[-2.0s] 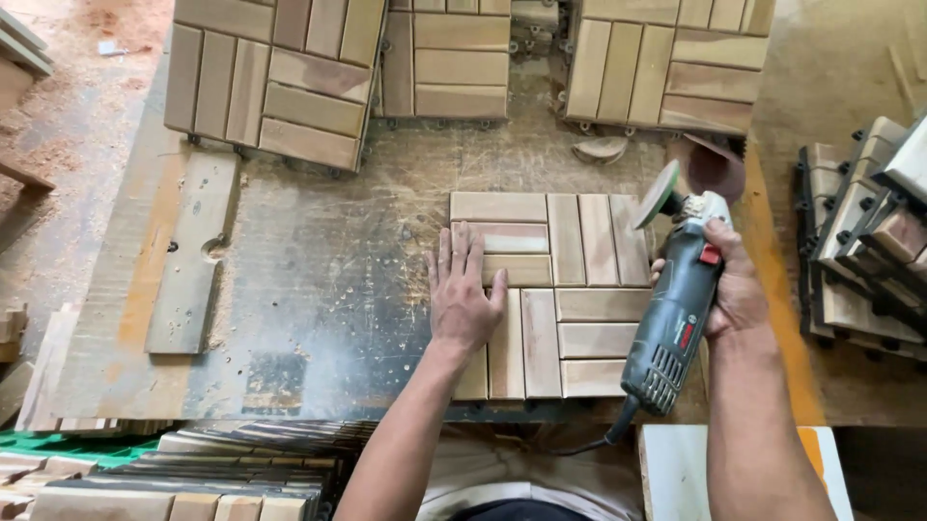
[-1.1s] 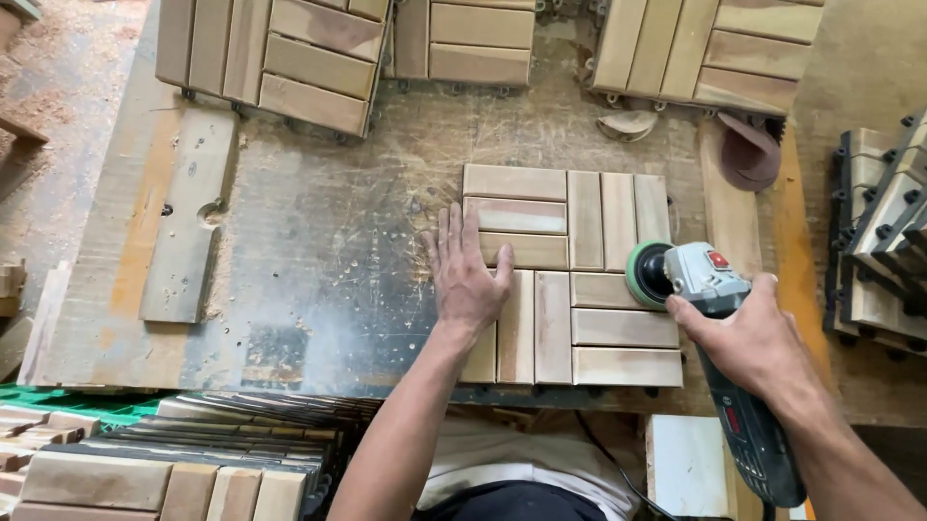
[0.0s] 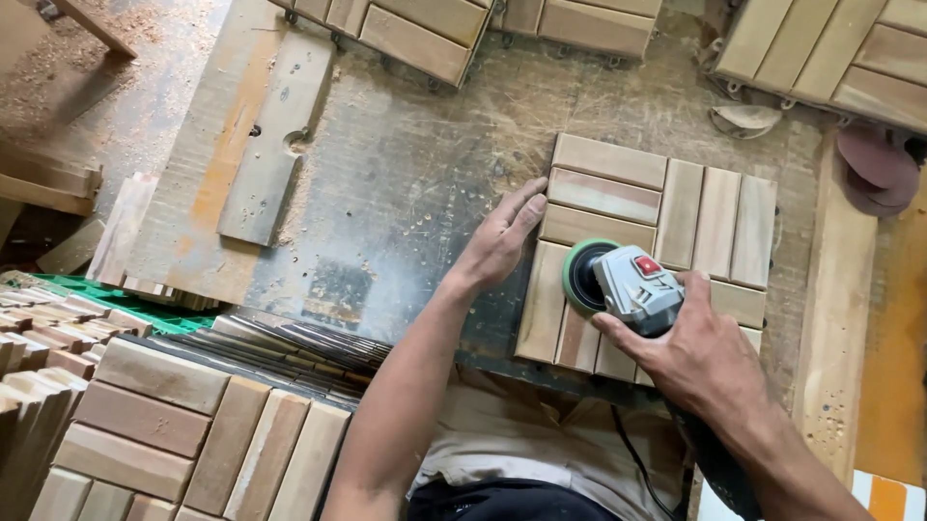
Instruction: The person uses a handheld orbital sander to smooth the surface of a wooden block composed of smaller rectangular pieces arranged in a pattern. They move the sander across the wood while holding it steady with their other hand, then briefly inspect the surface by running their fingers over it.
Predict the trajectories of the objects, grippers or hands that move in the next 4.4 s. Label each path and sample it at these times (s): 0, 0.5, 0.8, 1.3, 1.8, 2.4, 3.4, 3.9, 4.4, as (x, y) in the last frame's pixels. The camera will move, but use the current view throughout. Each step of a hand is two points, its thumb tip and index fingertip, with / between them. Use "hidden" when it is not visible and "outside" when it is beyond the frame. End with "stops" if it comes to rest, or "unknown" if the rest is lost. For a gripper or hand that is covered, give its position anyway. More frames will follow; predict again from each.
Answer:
handheld sander with green pad: (663, 347) (623, 357) (601, 363) (661, 320) (635, 363) (618, 400) (676, 390) (742, 401) (722, 349)
left hand: (539, 201)/(545, 179) (528, 194)/(543, 178) (504, 183)/(539, 177) (494, 178)/(538, 174) (500, 180)/(539, 176) (505, 185)/(538, 178) (552, 213)/(560, 187) (572, 226)/(567, 188) (571, 227)/(567, 190)
right hand: (600, 323)/(669, 287) (567, 349)/(629, 298) (548, 366)/(610, 294) (600, 309)/(666, 261) (579, 363)/(641, 299) (569, 406)/(627, 339) (617, 378)/(678, 323) (690, 379)/(750, 325) (667, 315)/(706, 253)

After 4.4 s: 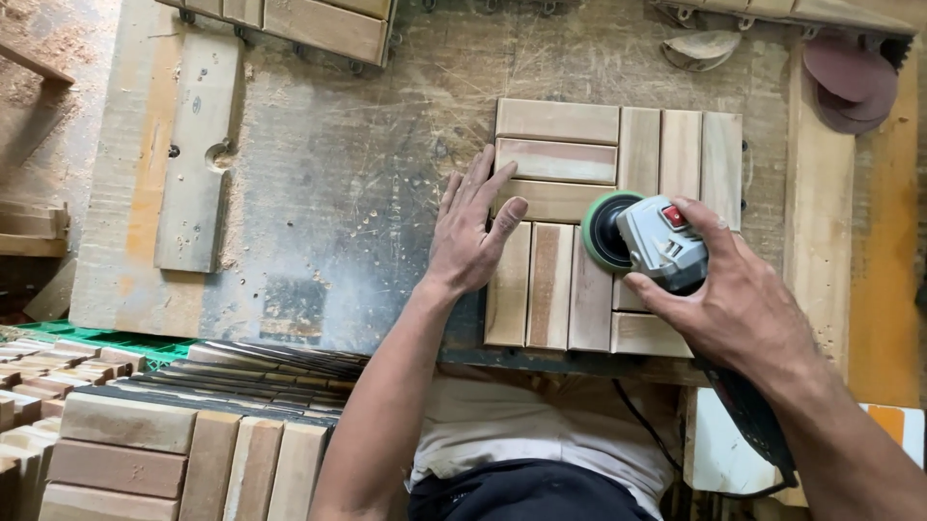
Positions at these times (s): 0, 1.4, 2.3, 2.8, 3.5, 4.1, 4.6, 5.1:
handheld sander with green pad: (695, 311) (670, 373) (636, 417) (665, 383) (640, 321) (619, 324) (683, 311) (791, 328)
left hand: (518, 206)/(516, 162) (519, 207)/(515, 161) (518, 210)/(515, 164) (516, 212)/(514, 164) (506, 203)/(501, 154) (507, 197)/(502, 147) (523, 202)/(511, 151) (563, 215)/(518, 144)
right hand: (634, 283)/(670, 208) (619, 371)/(652, 267) (592, 428)/(617, 327) (619, 395)/(655, 292) (588, 325)/(622, 233) (569, 327)/(607, 230) (627, 282)/(677, 212) (744, 275)/(812, 235)

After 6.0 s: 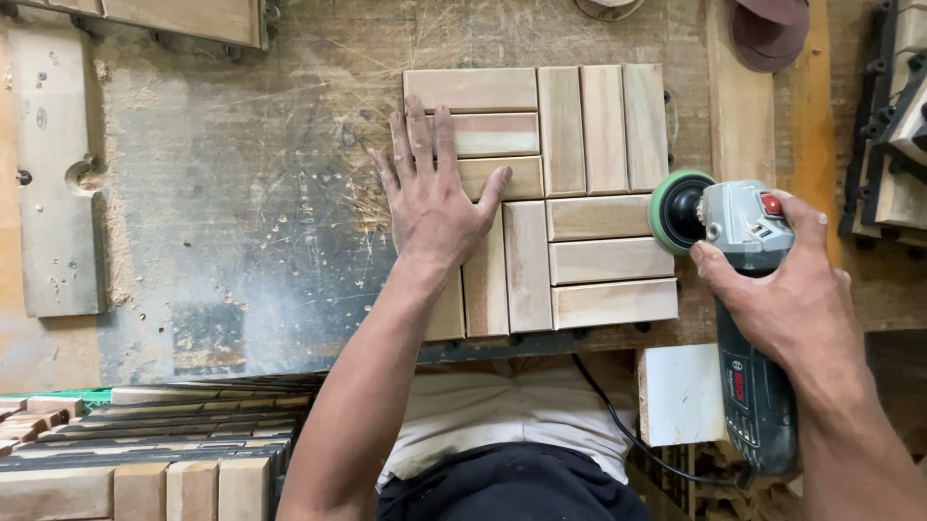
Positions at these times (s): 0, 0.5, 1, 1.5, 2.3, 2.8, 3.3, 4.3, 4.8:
handheld sander with green pad: (750, 297) (764, 356) (705, 349) (652, 354) (642, 371) (640, 372) (724, 366) (726, 396) (663, 397)
right hand: (703, 250)/(775, 203) (714, 318)/(782, 269) (651, 321)/(714, 246) (598, 347)/(650, 250) (593, 384)/(636, 276) (587, 372)/(636, 272) (670, 342)/(737, 279) (677, 371)/(743, 305) (613, 384)/(673, 303)

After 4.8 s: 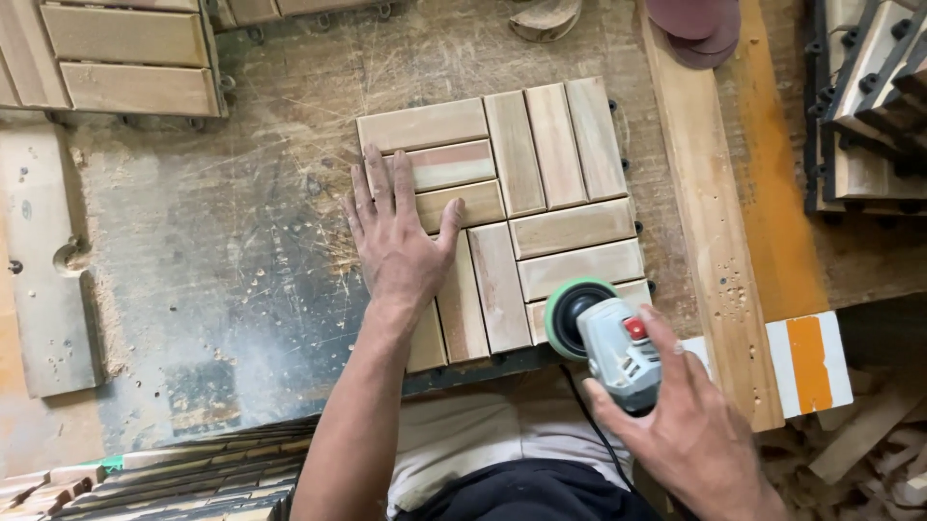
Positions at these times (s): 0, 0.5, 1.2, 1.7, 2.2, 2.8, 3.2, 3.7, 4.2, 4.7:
handheld sander with green pad: (640, 402) (694, 337) (616, 337) (652, 304) (718, 336) (685, 300) (639, 249) (590, 238) (567, 172) (606, 150)
right hand: (590, 395)/(640, 307) (638, 304)/(700, 240) (560, 313)/(610, 236) (595, 265)/(653, 196) (664, 287)/(730, 238) (631, 257)/(693, 200) (580, 208)/(636, 148) (525, 203)/(578, 132) (501, 118)/(558, 61) (544, 92)/(605, 37)

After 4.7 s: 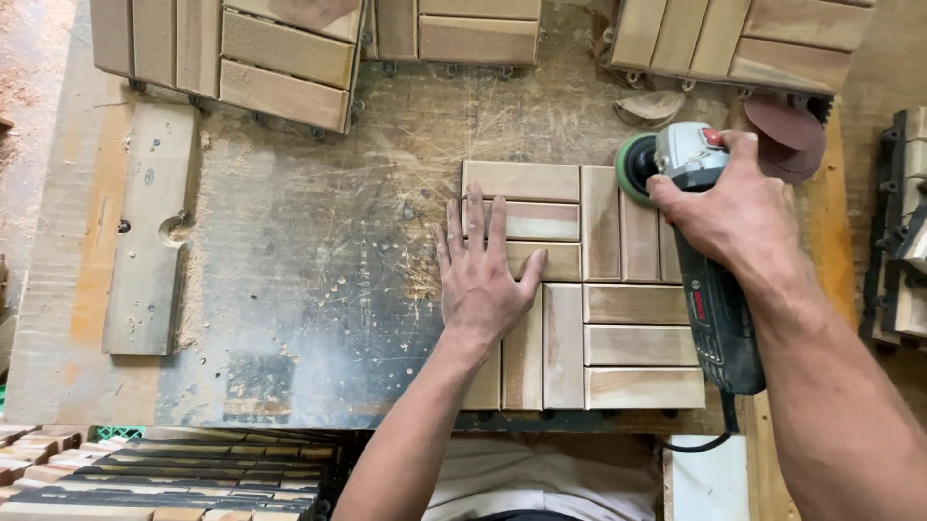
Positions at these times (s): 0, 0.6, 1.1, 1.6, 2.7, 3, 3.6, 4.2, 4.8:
handheld sander with green pad: (704, 243) (579, 239) (555, 237) (549, 238) (555, 238) (555, 236) (550, 243) (556, 240) (643, 246)
left hand: (545, 254)/(499, 194) (480, 249)/(438, 192) (478, 251)/(433, 196) (478, 251)/(433, 196) (480, 251)/(437, 194) (478, 252)/(437, 194) (479, 253)/(437, 194) (479, 255)/(437, 193) (497, 250)/(454, 194)
right hand: (660, 180)/(722, 144) (517, 193)/(571, 135) (492, 193)/(544, 135) (486, 199)/(532, 138) (497, 206)/(540, 145) (496, 199)/(542, 140) (496, 203)/(540, 145) (501, 208)/(543, 148) (587, 209)/(643, 148)

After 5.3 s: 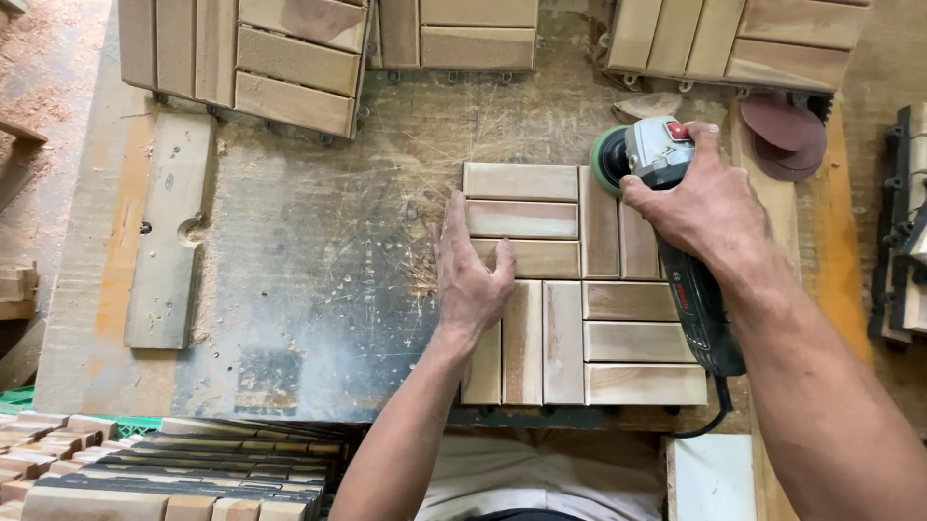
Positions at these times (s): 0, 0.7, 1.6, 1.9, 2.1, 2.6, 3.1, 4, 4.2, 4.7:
handheld sander with green pad: (682, 232) (748, 252) (754, 342) (745, 362) (713, 359) (670, 373) (747, 408) (679, 432) (672, 449) (753, 481)
right hand: (633, 181)/(688, 135) (703, 197)/(765, 156) (702, 285)/(764, 240) (694, 308)/(757, 260) (656, 315)/(709, 257) (614, 345)/(663, 274) (696, 372)/(752, 321) (627, 417)/(680, 349) (622, 440)/(676, 359) (670, 467)/(735, 392)

